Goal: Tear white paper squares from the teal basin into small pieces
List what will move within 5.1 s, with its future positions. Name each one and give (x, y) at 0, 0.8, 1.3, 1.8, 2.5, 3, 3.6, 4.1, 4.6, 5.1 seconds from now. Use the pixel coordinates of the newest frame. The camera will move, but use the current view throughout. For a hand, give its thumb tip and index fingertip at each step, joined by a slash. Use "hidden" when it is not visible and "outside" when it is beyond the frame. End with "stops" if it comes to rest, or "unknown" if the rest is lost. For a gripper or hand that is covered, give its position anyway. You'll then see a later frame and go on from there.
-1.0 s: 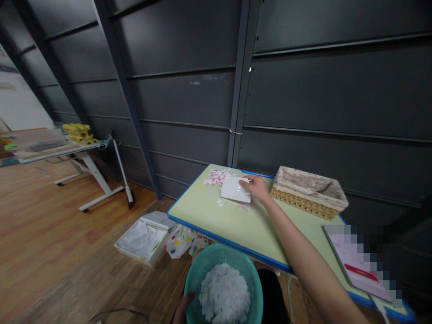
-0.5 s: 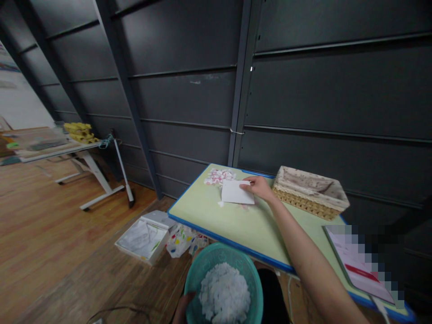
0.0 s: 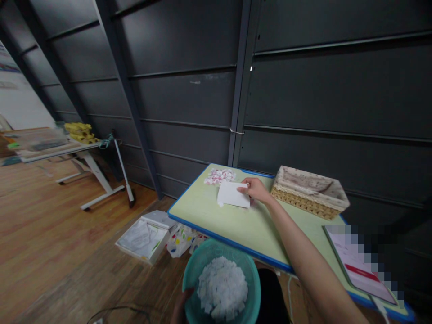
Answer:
teal basin of white paper pieces: (221, 284) (210, 271) (206, 271) (199, 269) (190, 267) (179, 268) (180, 266) (193, 268) (200, 271) (209, 274)
white plastic scraper card: (234, 194) (224, 206) (219, 209) (219, 209) (206, 216) (228, 213) (237, 184) (233, 182) (238, 183) (239, 184)
small cluster of white paper scraps: (220, 204) (213, 224) (213, 224) (213, 224) (198, 239) hidden hidden hidden hidden hidden
left hand: (192, 287)/(197, 283) (182, 269)/(188, 263) (179, 269)/(184, 264) unknown
right hand: (239, 190)/(240, 189) (230, 203)/(237, 198) (225, 207)/(233, 201) (225, 206)/(235, 200) (214, 214)/(220, 208) (236, 213)/(229, 207) (246, 180)/(245, 180) (239, 181)/(236, 178) (246, 178)/(243, 176) (246, 177)/(243, 176)

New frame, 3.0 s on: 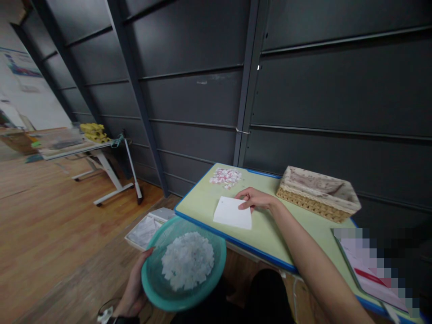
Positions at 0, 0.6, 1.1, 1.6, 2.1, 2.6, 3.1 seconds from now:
teal basin of white paper pieces: (184, 263) (185, 261) (198, 264) (205, 267) (213, 271) (220, 274) (224, 275)
white plastic scraper card: (233, 212) (242, 184) (239, 181) (243, 183) stops
left hand: (157, 253)/(158, 251) (159, 255)/(160, 254) (171, 261)/(171, 261) unknown
right hand: (240, 212)/(234, 206) (251, 180)/(250, 179) (244, 181)/(241, 178) (251, 178)/(248, 176) (251, 177)/(248, 175) (252, 178)/(249, 177) (254, 183)/(250, 182)

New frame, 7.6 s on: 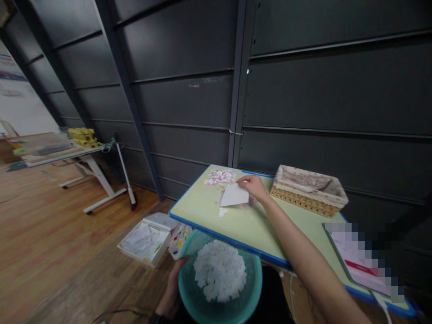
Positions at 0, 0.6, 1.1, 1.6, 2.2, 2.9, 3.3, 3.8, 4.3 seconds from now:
white plastic scraper card: (234, 195) (237, 200) (234, 203) (236, 205) (240, 202) (233, 217) (232, 213) (229, 216) (237, 201)
small clump of white paper scraps: (222, 212) (221, 218) (222, 222) (223, 225) (223, 233) (221, 234) (220, 234) hidden hidden
right hand: (241, 184)/(236, 184) (239, 189)/(234, 189) (237, 190)/(232, 190) (236, 193)/(232, 193) (241, 190)/(237, 190) (232, 201)/(228, 200) (231, 198)/(228, 197) (229, 200)/(225, 199) (239, 189)/(235, 190)

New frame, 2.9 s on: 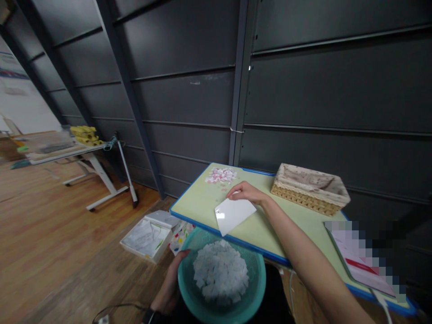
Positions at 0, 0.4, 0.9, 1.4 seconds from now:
white plastic scraper card: (234, 215) (232, 211) (230, 214) (238, 199)
right hand: (233, 199)/(229, 198) (232, 196)/(229, 195) (230, 198)/(226, 197) (240, 187)/(236, 188)

